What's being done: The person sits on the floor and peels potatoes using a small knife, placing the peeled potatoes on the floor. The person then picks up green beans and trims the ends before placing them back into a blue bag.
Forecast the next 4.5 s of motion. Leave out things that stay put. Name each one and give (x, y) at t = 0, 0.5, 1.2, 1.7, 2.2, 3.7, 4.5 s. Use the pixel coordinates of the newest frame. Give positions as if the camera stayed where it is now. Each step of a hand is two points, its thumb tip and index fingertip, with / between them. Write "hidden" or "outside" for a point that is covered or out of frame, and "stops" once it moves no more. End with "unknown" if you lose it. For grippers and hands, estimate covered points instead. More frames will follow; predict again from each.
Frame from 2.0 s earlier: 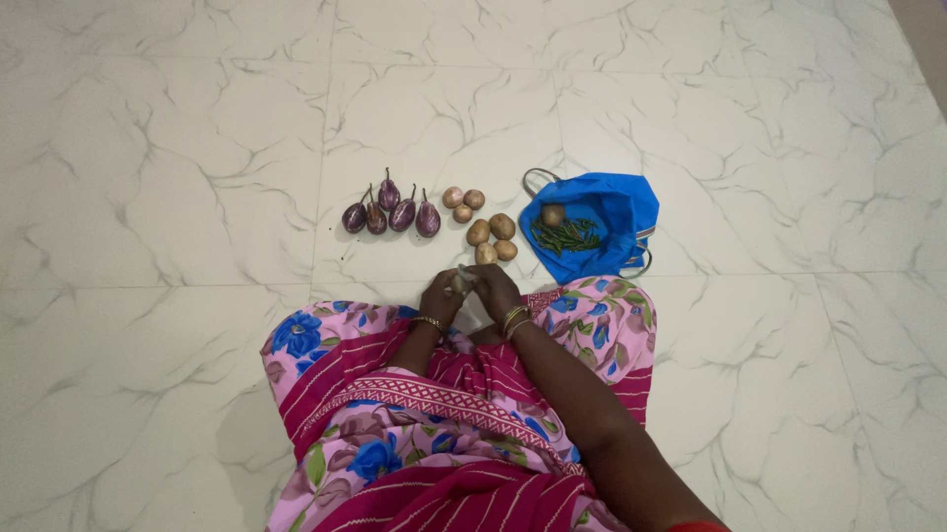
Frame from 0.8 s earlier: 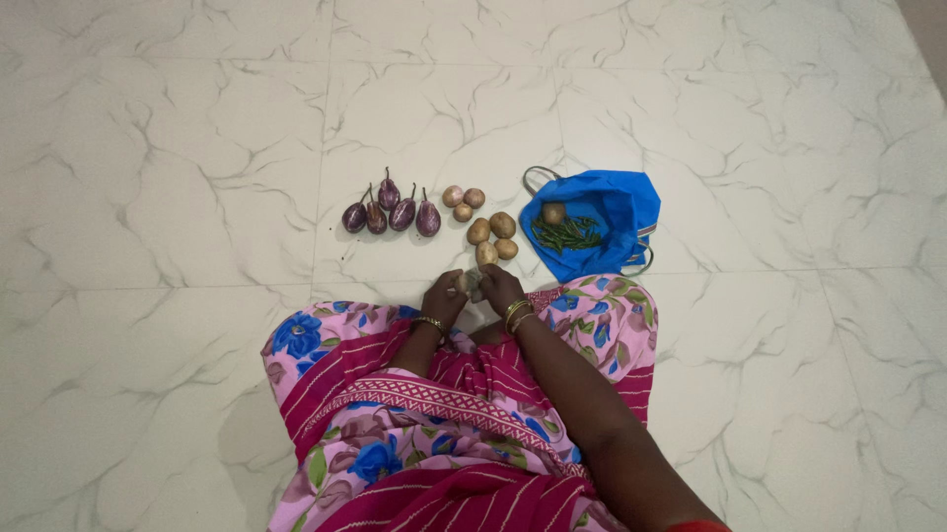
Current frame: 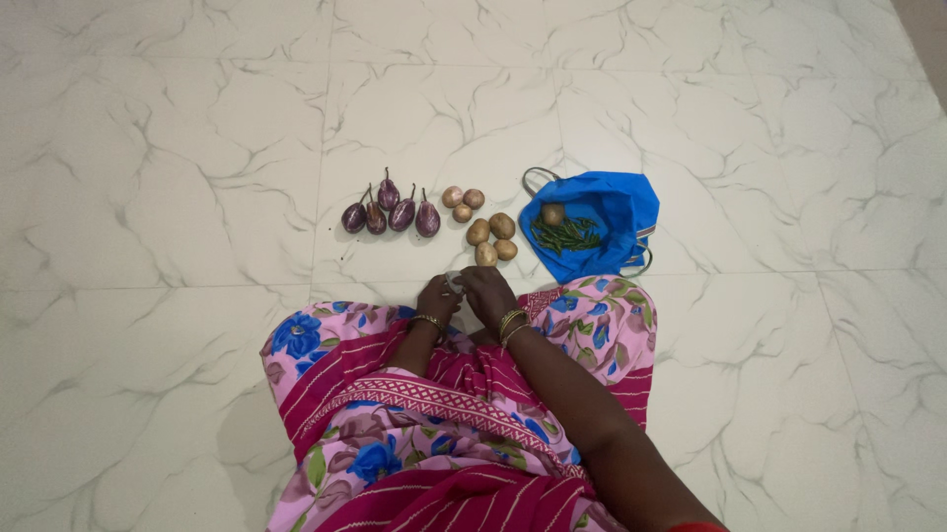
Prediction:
small grey wiping pad: (453, 278) (475, 283) (451, 283) (472, 276) (481, 275) (497, 205) (598, 220)
small dark potato: (463, 283) (463, 283) (460, 280) (459, 277) (466, 276) (495, 209) (498, 209)
left hand: (462, 292)/(455, 278) (466, 295)/(460, 273) (458, 292)/(454, 275) (463, 288)/(451, 265) (472, 279)/(463, 269) (485, 285)/(479, 271) (486, 286)/(479, 272)
right hand: (471, 291)/(459, 281) (483, 281)/(482, 273) (468, 296)/(456, 285) (473, 281)/(475, 275) (470, 282)/(481, 265) (490, 209)/(500, 197) (600, 209)/(598, 198)

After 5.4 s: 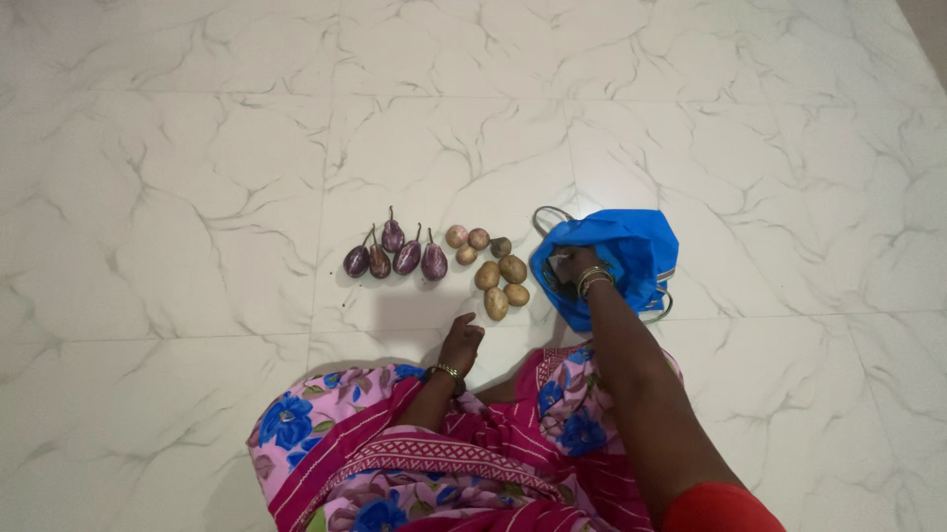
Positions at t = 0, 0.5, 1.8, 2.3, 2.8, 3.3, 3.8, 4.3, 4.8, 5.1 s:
small grey wiping pad: (558, 266) hidden hidden hidden (485, 338) (500, 315) (489, 325) (479, 327) (491, 321) (482, 325)
blue cloth bag: (610, 265) (605, 266) (600, 280) stops
left hand: (481, 331)/(473, 317) (475, 334)/(466, 317) (464, 338)/(461, 327) (467, 338)/(464, 325) (470, 337)/(470, 332) (470, 327)/(470, 326) (469, 324)/(466, 324) (466, 328)/(466, 330) stops
right hand: (552, 254)/(552, 249) (595, 273)/(602, 264) (560, 289)/(566, 272) (538, 290)/(547, 278) (483, 350)/(483, 339) (502, 320)/(497, 300) (486, 333)/(481, 319) (481, 338)/(472, 322) (489, 331)/(486, 315) (484, 336)/(478, 320)

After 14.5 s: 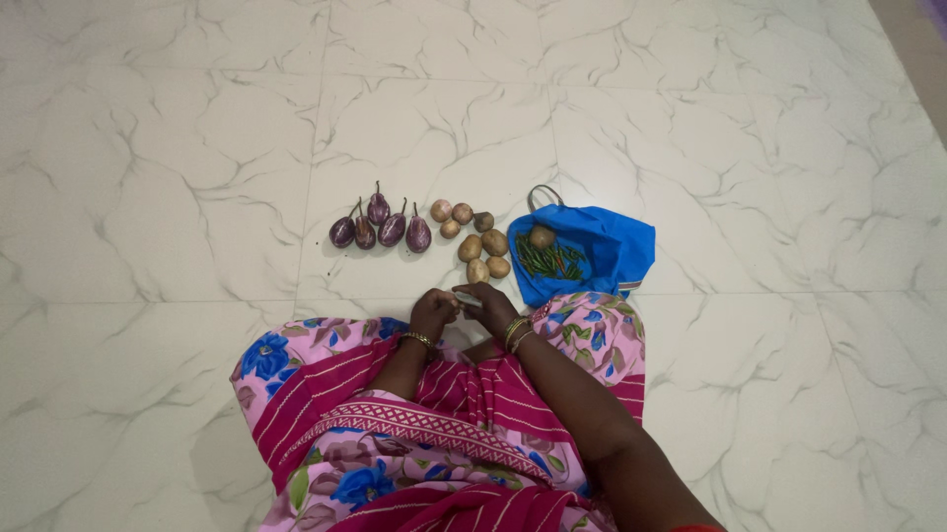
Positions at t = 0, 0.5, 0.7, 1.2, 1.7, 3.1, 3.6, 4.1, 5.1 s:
small grey wiping pad: (466, 297) (470, 294) (473, 292) (472, 297) (486, 284) (485, 290) (467, 288) (540, 236) hidden
green chili: hidden (454, 295) (455, 290) (451, 290) (426, 277) hidden hidden (443, 280) (443, 280)
left hand: (456, 301)/(454, 301) (446, 291)/(445, 291) (446, 294)/(444, 286) (448, 289)/(449, 288) (429, 278)/(424, 275) (473, 283)/(473, 276) (470, 297)/(458, 279) (476, 313)/(468, 295) (478, 312)/(471, 299)
right hand: (463, 310)/(457, 290) (464, 302)/(463, 286) (467, 299)/(466, 288) (464, 301)/(459, 297) (484, 300)/(486, 272) (490, 290)/(495, 277) (470, 297)/(467, 288) (549, 248)/(547, 239) (557, 241)/(561, 244)

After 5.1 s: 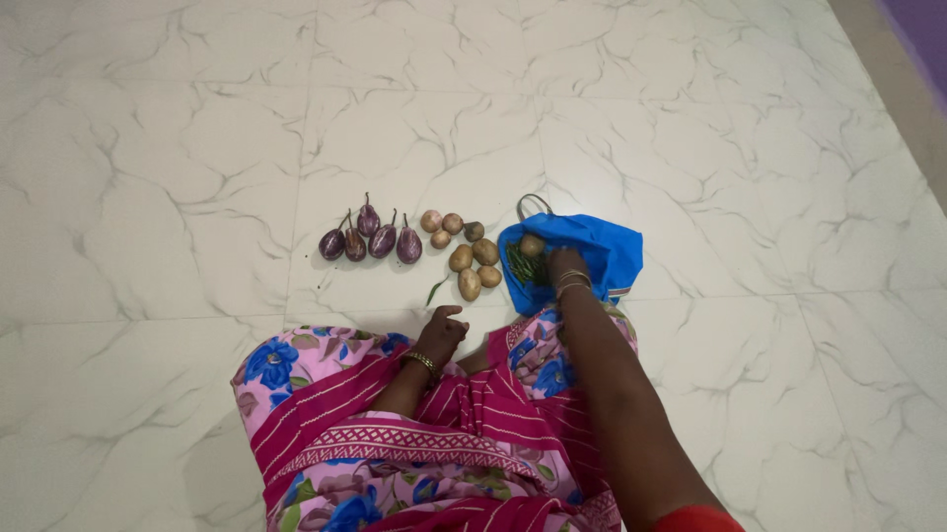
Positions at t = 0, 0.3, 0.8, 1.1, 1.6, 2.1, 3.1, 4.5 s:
small grey wiping pad: hidden hidden hidden (530, 249) (462, 310) (454, 306) stops
left hand: (468, 325)/(460, 311) (464, 326)/(456, 313) (466, 327)/(458, 314) (461, 320)/(456, 310) (451, 310)/(454, 307) (455, 310)/(456, 308) (457, 315)/(452, 313) (447, 311)/(446, 307)
right hand: (545, 251)/(549, 253) (538, 248)/(542, 246) (541, 254)/(545, 255) (529, 253)/(526, 255) (462, 327)/(467, 319) (459, 326)/(465, 315) (455, 327)/(461, 316) (461, 316)/(461, 300)

